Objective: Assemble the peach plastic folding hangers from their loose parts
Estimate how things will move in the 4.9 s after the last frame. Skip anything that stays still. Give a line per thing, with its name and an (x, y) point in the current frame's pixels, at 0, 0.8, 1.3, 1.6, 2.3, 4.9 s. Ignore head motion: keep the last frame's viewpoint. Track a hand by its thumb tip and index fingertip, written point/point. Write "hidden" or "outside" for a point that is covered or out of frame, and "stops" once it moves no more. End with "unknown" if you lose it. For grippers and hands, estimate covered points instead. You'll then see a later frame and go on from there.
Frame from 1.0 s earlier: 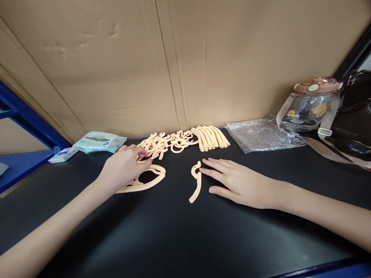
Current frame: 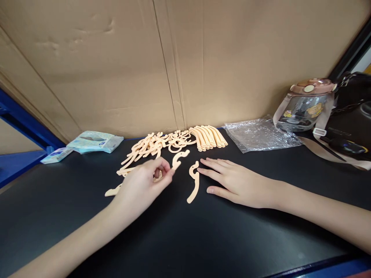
peach notched hanger end piece: (174, 165) (198, 179) (199, 182) stops
left hand: (173, 170)/(167, 176) (194, 192)/(195, 189) (186, 188)/(190, 192) (182, 188)/(185, 195) (182, 191)/(182, 200) (183, 187)/(185, 195)
right hand: (208, 191)/(197, 170) (208, 192)/(201, 170) (201, 157)/(198, 152) (188, 142)/(189, 143) (183, 136)/(186, 137) unknown

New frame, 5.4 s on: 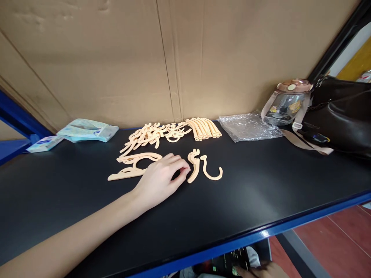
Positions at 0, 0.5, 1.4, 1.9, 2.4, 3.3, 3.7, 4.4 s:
peach curved hanger arm: hidden hidden hidden hidden hidden (212, 126) (214, 119) (212, 151)
peach curved hanger arm: hidden hidden hidden hidden hidden (214, 124) (215, 118) (213, 146)

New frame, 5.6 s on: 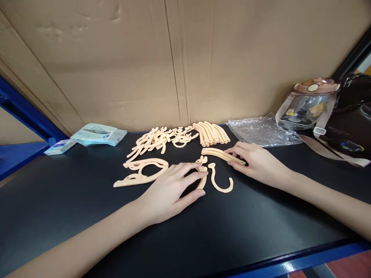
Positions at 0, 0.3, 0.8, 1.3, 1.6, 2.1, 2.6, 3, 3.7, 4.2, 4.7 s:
peach hanger hook: (219, 188) (219, 188) (236, 170) (248, 130) (247, 131) (232, 144) (216, 150) (215, 155) (214, 157) (219, 152) (216, 154)
peach curved hanger arm: (222, 156) (216, 154) (216, 154) (225, 155) (227, 154) (189, 174) (194, 180) (190, 182) (183, 178) (186, 178) (188, 178)
left hand: (203, 191)/(207, 179) (202, 188)/(207, 181) (198, 163)/(201, 163) (204, 152)/(202, 154) (207, 147)/(204, 150) (196, 139)/(199, 138) (206, 178)/(208, 170) (207, 187)/(206, 181) (207, 183)/(210, 185) stops
right hand: (230, 161)/(226, 155) (224, 172)/(213, 172) (230, 159)/(225, 162) (242, 135)/(243, 143) (244, 135)/(240, 136) (233, 150)/(235, 150) (216, 157)/(213, 154) (215, 164)/(213, 160) (215, 166)/(220, 164) (218, 158)/(220, 161) (218, 161)/(218, 162)

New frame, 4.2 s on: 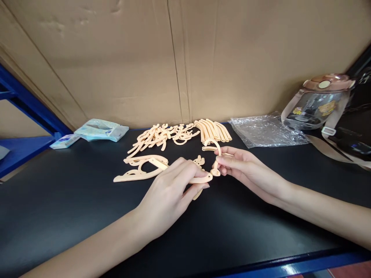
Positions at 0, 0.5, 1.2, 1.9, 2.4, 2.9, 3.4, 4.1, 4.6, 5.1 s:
peach hanger hook: (217, 151) (215, 153) (215, 157) (226, 162) (218, 148) (184, 140) (184, 148) (196, 154) (193, 156) (198, 150)
peach curved hanger arm: (182, 177) (184, 177) (185, 179) (187, 180) (179, 179) (168, 188) (166, 196) (173, 200) (176, 199) (179, 193)
peach curved hanger arm: (218, 149) (218, 149) (218, 149) (218, 149) (218, 149) (221, 153) (216, 163) (211, 176) (211, 181) (208, 178)
left hand: (203, 182)/(207, 182) (203, 182)/(206, 183) (207, 185)/(215, 181) (200, 182)/(208, 175) (202, 179)/(208, 175) (185, 152)/(195, 154) (189, 162)/(197, 160) (199, 174)/(207, 172) (203, 180)/(207, 179) (202, 173)/(212, 178)
right hand: (215, 158)/(218, 160) (215, 161)/(216, 161) (213, 168)/(217, 164) (216, 177)/(226, 182) (218, 161)/(209, 152) (224, 153)/(223, 156) (215, 171)/(217, 168) (214, 181)/(211, 176) (215, 184)/(209, 178) (213, 181)/(210, 175)

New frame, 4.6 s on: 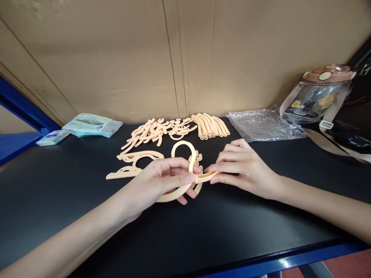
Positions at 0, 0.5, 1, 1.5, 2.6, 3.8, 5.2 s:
peach notched hanger end piece: (200, 172) (200, 172) (200, 172) (200, 172) (200, 172) (188, 169) (191, 199)
peach hanger hook: (189, 150) (195, 144) (186, 150) (198, 156) (220, 152) hidden hidden
peach curved hanger arm: (172, 196) (174, 190) (166, 214) (213, 199) (227, 177) (224, 180) (224, 187)
peach curved hanger arm: (208, 177) (206, 173) (214, 150) (202, 149) (220, 146) (216, 150) (212, 154)
left hand: (200, 175)/(204, 174) (198, 169)/(209, 174) (204, 176)/(214, 180) (217, 201)/(223, 200) (197, 187)/(205, 181) (184, 171)/(191, 165) (210, 201)/(190, 207)
right hand: (212, 179)/(206, 174) (210, 176)/(207, 170) (211, 168)/(211, 145) (217, 178)/(210, 176) (236, 148)/(230, 150) (223, 190)/(218, 185) (224, 201)/(218, 194)

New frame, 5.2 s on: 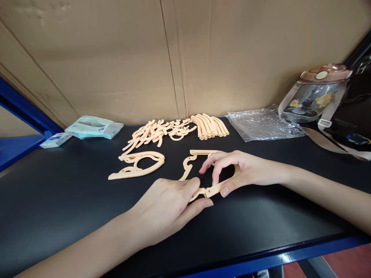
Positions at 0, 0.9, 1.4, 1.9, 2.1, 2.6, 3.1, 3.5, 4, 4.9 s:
peach notched hanger end piece: (190, 197) (192, 196) (192, 195) (192, 196) (191, 195) (193, 195) (183, 193) (211, 175) (216, 197) (199, 180)
peach hanger hook: hidden hidden hidden hidden hidden hidden (208, 165) (213, 158) (212, 160) (220, 179)
peach curved hanger arm: (222, 185) (219, 190) (219, 189) (216, 190) (216, 189) (217, 188) (223, 189) (222, 189) (219, 207) (207, 200)
peach curved hanger arm: (210, 153) (208, 159) (208, 158) (207, 158) (208, 157) (208, 157) (207, 154) (217, 154) (220, 159) (228, 179)
left hand: (209, 199)/(190, 205) (199, 199)/(189, 205) (198, 198)/(189, 202) (202, 200)/(190, 203) (203, 199)/(189, 202) (205, 198)/(188, 204) (198, 197)/(194, 205) (179, 184)/(204, 190) (214, 231)/(206, 215) (189, 171)/(193, 169)
right hand: (222, 198)/(217, 192) (216, 200)/(213, 193) (215, 199)/(213, 193) (213, 202)/(211, 195) (215, 201)/(213, 194) (213, 199)/(213, 194) (212, 169)/(207, 167) (216, 158)/(214, 153) (215, 158)/(213, 155) (213, 167)/(204, 157)

